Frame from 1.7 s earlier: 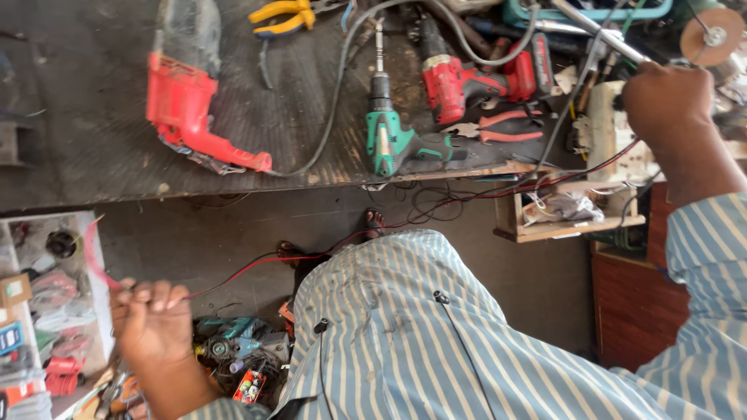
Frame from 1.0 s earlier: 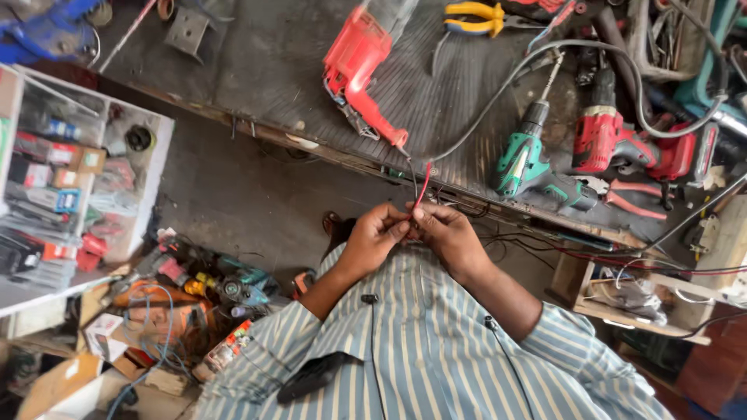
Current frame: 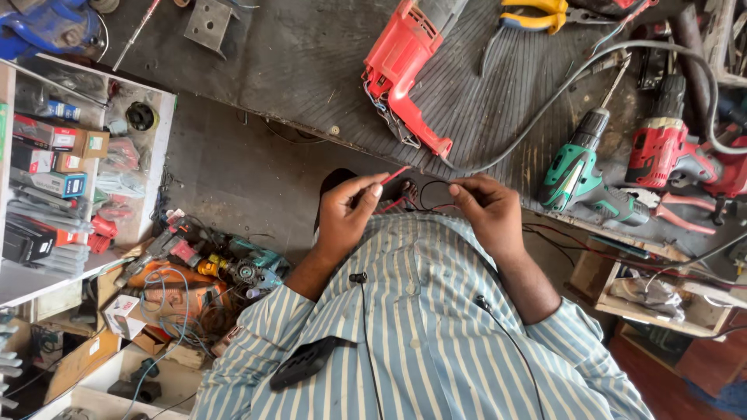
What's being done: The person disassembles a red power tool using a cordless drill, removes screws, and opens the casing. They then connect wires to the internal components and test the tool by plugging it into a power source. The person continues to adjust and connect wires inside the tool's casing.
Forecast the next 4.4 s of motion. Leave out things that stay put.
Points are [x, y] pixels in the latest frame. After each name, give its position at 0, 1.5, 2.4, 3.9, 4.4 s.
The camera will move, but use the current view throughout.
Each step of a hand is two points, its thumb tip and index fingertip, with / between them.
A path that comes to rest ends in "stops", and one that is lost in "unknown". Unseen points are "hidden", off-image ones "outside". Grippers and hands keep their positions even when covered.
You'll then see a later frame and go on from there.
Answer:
red and black test leads: [406, 201] [413, 187] [411, 183] [394, 180] [393, 180]
left hand: [378, 189]/[384, 179] [393, 166]/[393, 154] [395, 165]/[392, 154] [375, 113]/[372, 102] [375, 115]/[372, 105]
right hand: [453, 190]/[452, 187] [434, 148]/[442, 151] [431, 153]/[442, 157] stops

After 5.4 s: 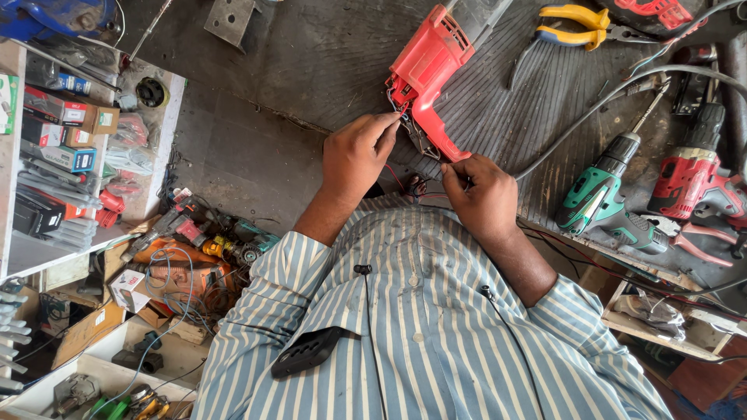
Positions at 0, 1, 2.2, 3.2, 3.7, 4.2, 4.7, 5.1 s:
left hand: [395, 125]/[395, 112] [396, 124]/[395, 115] [374, 100]/[370, 90] [375, 102]/[372, 93] [374, 101]/[370, 92] [374, 101]/[370, 91] [373, 102]/[369, 92] [368, 100]/[364, 90]

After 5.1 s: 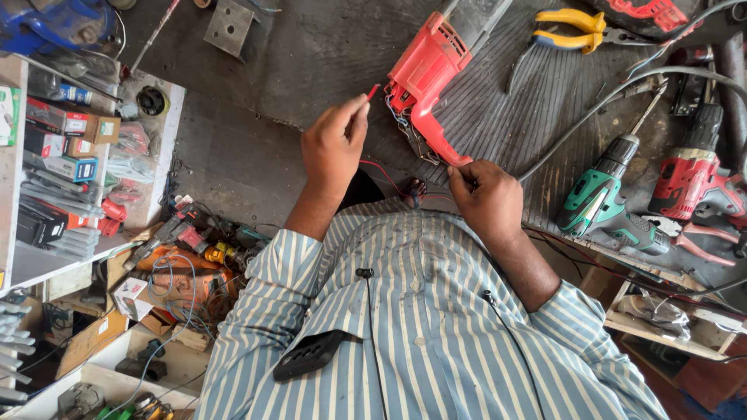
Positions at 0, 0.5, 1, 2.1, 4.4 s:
red and black test leads: [403, 192] [407, 194] [402, 188] [441, 200] [402, 160]
left hand: [367, 106]/[363, 97] [394, 127]/[393, 115] [357, 137]/[354, 142] [428, 178]/[429, 177] [401, 171]/[416, 170]
right hand: [451, 170]/[464, 178] [451, 171]/[462, 176] [452, 172]/[461, 176] [481, 216]/[491, 192] outside

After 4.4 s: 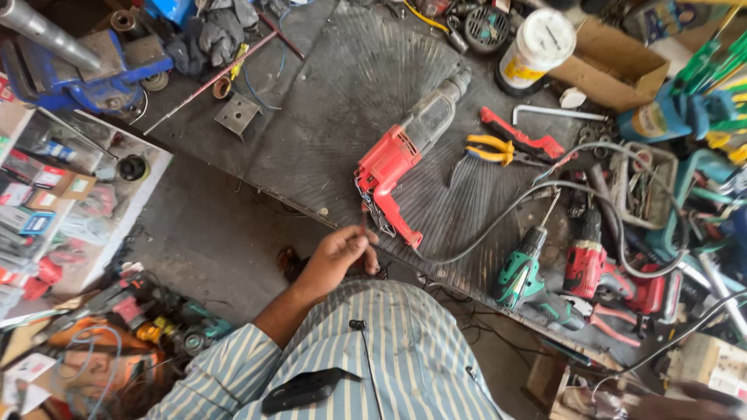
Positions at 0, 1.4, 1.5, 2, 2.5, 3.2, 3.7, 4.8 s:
red and grey corded hammer drill: [391, 157] [391, 157] [391, 157] [391, 157] [391, 157] [391, 157] [393, 157] [405, 191]
red and black test leads: [364, 233] [93, 214] [96, 256] [183, 242] [81, 101] [91, 95] stops
left hand: [363, 239]/[375, 241] outside outside [179, 253]/[197, 233] outside [147, 256]/[150, 248] [256, 222]/[282, 218] [384, 220]/[408, 158]
right hand: [693, 358]/[736, 356] [283, 262]/[294, 251] [310, 268]/[316, 259] [172, 256]/[188, 249] [170, 233]/[171, 224] [350, 248]/[382, 231] [369, 207]/[410, 191] [464, 224]/[419, 247]

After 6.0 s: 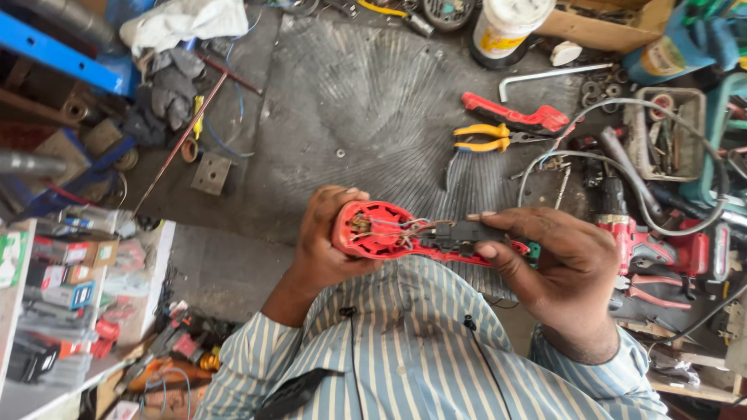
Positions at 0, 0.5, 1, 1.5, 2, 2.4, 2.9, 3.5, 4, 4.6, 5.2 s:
red and grey corded hammer drill: [385, 231] [383, 231] [415, 251] [405, 252] [379, 247] [374, 270] [415, 285] [453, 276] [441, 285] [429, 282] [430, 294]
left hand: [389, 260]/[355, 196] [382, 262]/[350, 195] [406, 276]/[390, 218] [404, 286]/[378, 214] [394, 284]/[351, 221] [368, 308]/[359, 251] [440, 321]/[443, 289] [423, 330]/[424, 318] [447, 328]/[440, 309] [416, 266]/[417, 257] [416, 287]/[418, 272]
right hand: [480, 246]/[493, 220] [659, 239]/[607, 214] [453, 289]/[461, 236] [464, 280]/[470, 241] [507, 321]/[516, 211] [494, 264]/[494, 238] [516, 298]/[508, 272] [525, 277]/[519, 263] [527, 306]/[522, 285] [492, 265]/[500, 237] [503, 282]/[504, 248]

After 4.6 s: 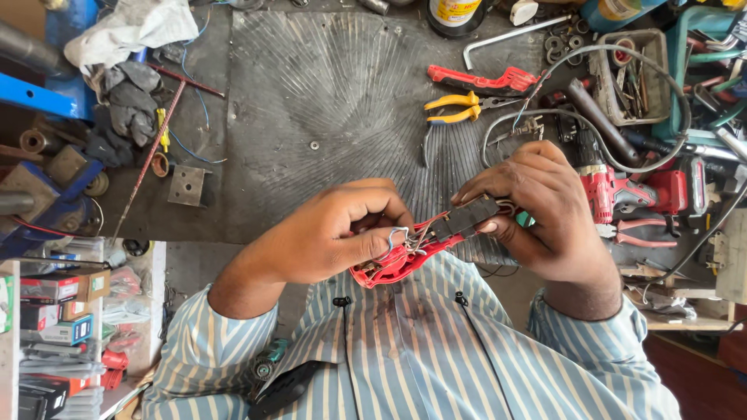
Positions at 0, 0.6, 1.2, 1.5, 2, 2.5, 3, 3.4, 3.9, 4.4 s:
red and grey corded hammer drill: [409, 254] [415, 262] [409, 260] [408, 259] [438, 271] [435, 256] [421, 235] [401, 236] [371, 220] [341, 244]
left hand: [400, 243]/[401, 234] [402, 263]/[402, 248] [402, 257]/[392, 248] [397, 241]/[390, 232] [430, 293]/[423, 270] [425, 277]/[416, 260] [409, 247]/[407, 226] [388, 230]/[374, 215] [369, 268]/[355, 254] [315, 268]/[301, 242]
right hand: [473, 230]/[477, 201] [485, 244]/[483, 211] [470, 242]/[472, 207] [475, 242]/[478, 207] [496, 271]/[489, 252] [482, 264]/[486, 228] [473, 243]/[481, 207] [467, 229]/[475, 202] [450, 213]/[464, 191] [440, 242]/[459, 214]

